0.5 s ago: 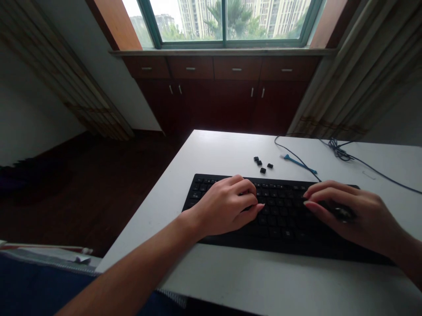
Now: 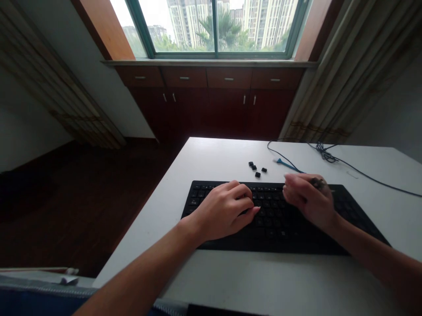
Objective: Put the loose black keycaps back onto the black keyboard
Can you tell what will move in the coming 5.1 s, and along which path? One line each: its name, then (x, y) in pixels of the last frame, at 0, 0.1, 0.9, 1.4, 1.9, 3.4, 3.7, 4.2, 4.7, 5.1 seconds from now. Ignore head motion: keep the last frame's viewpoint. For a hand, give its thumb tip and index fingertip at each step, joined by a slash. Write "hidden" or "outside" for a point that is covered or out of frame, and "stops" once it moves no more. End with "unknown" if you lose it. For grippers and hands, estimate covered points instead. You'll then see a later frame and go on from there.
black keycap: (264, 170) (264, 170) (264, 170) (266, 168) (263, 191) (280, 188) (280, 189) (279, 188) (280, 189) hidden
small dark metal hand tool: (316, 183) (333, 175) (304, 157) (282, 167) (291, 204) (306, 187) (304, 189) (304, 187) (303, 189) (318, 162)
left hand: (257, 212)/(251, 212) (257, 212)/(251, 212) (256, 212)/(250, 213) (256, 208)/(257, 204) (263, 202)/(263, 193) (263, 206)/(263, 206) stops
right hand: (300, 166)/(318, 197) (298, 166)/(315, 196) (280, 156)/(290, 172) (268, 172)/(268, 170) (273, 200)/(269, 196) (286, 191)/(281, 190) (287, 192)/(279, 191) (286, 190)/(280, 189) (286, 193)/(281, 192) (302, 143)/(323, 171)

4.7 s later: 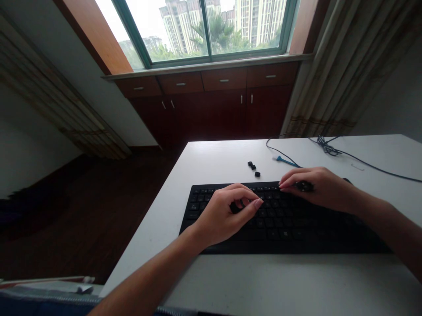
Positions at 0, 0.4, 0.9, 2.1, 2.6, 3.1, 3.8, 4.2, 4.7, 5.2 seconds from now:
black keycap: (257, 174) (257, 174) (257, 174) (250, 165) (246, 170) (239, 178) (235, 178) hidden hidden hidden
black keycap: (253, 167) (253, 167) (253, 167) hidden hidden (247, 179) (256, 182) (252, 196) (239, 207) hidden
small dark metal hand tool: (304, 186) (314, 157) (308, 152) (256, 159) (262, 160) (260, 166) (279, 177) (277, 191) (261, 209) (229, 236)
left hand: (262, 205)/(262, 206) (262, 205)/(261, 206) (261, 205)/(261, 205) (208, 158)/(209, 154) (219, 162)/(219, 159) (244, 187)/(242, 171) (242, 185)/(242, 174) (218, 205)/(221, 192) (212, 236)/(212, 218) (206, 240)/(205, 225)
right hand: (287, 191)/(282, 190) (296, 139)/(320, 166) (279, 142)/(295, 162) (252, 166)/(259, 164) (253, 169)/(262, 171) (239, 174)/(249, 183) (257, 181)/(251, 180) (254, 204)/(253, 198) (239, 214)/(240, 208) (220, 233)/(203, 239)

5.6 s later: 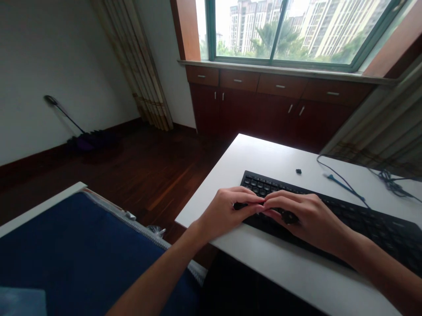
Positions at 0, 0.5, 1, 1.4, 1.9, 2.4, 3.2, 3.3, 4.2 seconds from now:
small dark metal hand tool: (289, 216) (287, 214) (280, 217) (278, 219) (280, 221) (284, 217) (301, 191) (294, 182) (270, 184)
left hand: (265, 209)/(268, 201) (261, 204)/(259, 190) (241, 197)/(243, 194) (243, 202)/(246, 197) stops
right hand: (273, 215)/(266, 212) (272, 210)/(262, 203) (268, 212)/(262, 210) (264, 211)/(259, 206) (268, 215)/(258, 211) (269, 213)/(261, 204) (285, 170)/(294, 202) (284, 161)/(299, 197) (252, 172)/(265, 199)

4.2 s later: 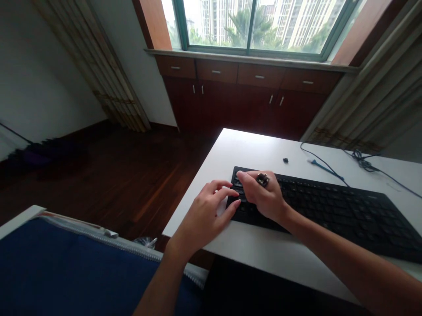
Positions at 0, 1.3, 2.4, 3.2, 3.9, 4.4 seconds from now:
small dark metal hand tool: (262, 180) (366, 199) outside outside outside outside
left hand: (237, 204)/(239, 198) (342, 197)/(330, 181) (315, 197)/(316, 195) (328, 219)/(335, 220) stops
right hand: (243, 169)/(258, 195) (343, 194)/(345, 188) (409, 215)/(409, 210) (411, 233)/(393, 225) outside/(421, 240) outside/(400, 208)

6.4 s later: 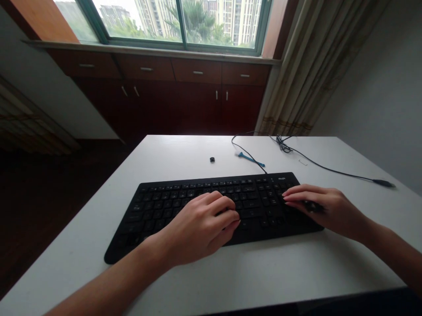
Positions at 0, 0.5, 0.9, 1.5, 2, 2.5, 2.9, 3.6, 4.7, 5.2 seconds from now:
black keycap: (212, 160) (212, 160) (212, 160) (212, 160) (212, 160) (207, 155) (182, 158) (173, 165) (203, 190) (199, 196)
small dark metal hand tool: (314, 206) (313, 209) (346, 186) (321, 164) (256, 160) (220, 244) (240, 213) (192, 170) (221, 190) (219, 203)
left hand: (235, 223)/(239, 222) (234, 224)/(240, 222) (234, 224)/(239, 221) (233, 224)/(239, 221) (210, 162)/(215, 156) (212, 159)/(214, 160) (175, 155)/(186, 154) (166, 170)/(173, 154) (164, 155)/(166, 152) (168, 157)/(170, 156)
right hand: (297, 208)/(286, 202) (298, 208)/(285, 202) (313, 182)/(321, 197) (287, 155)/(301, 183) (242, 153)/(240, 155) (196, 245)/(201, 231) (222, 217)/(225, 206) (186, 174)/(169, 159) (210, 193)/(204, 193) (216, 203)/(198, 201)

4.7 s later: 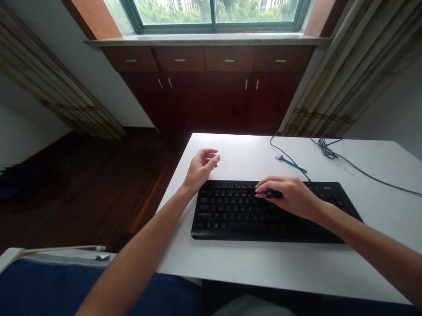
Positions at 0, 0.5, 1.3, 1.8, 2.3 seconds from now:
small dark metal hand tool: (273, 194) (270, 204) (265, 202) (267, 204) (272, 190)
right hand: (263, 195)/(257, 194) (266, 203)/(251, 200) (264, 201)/(253, 199) (265, 200)/(253, 199) (256, 190)/(261, 191)

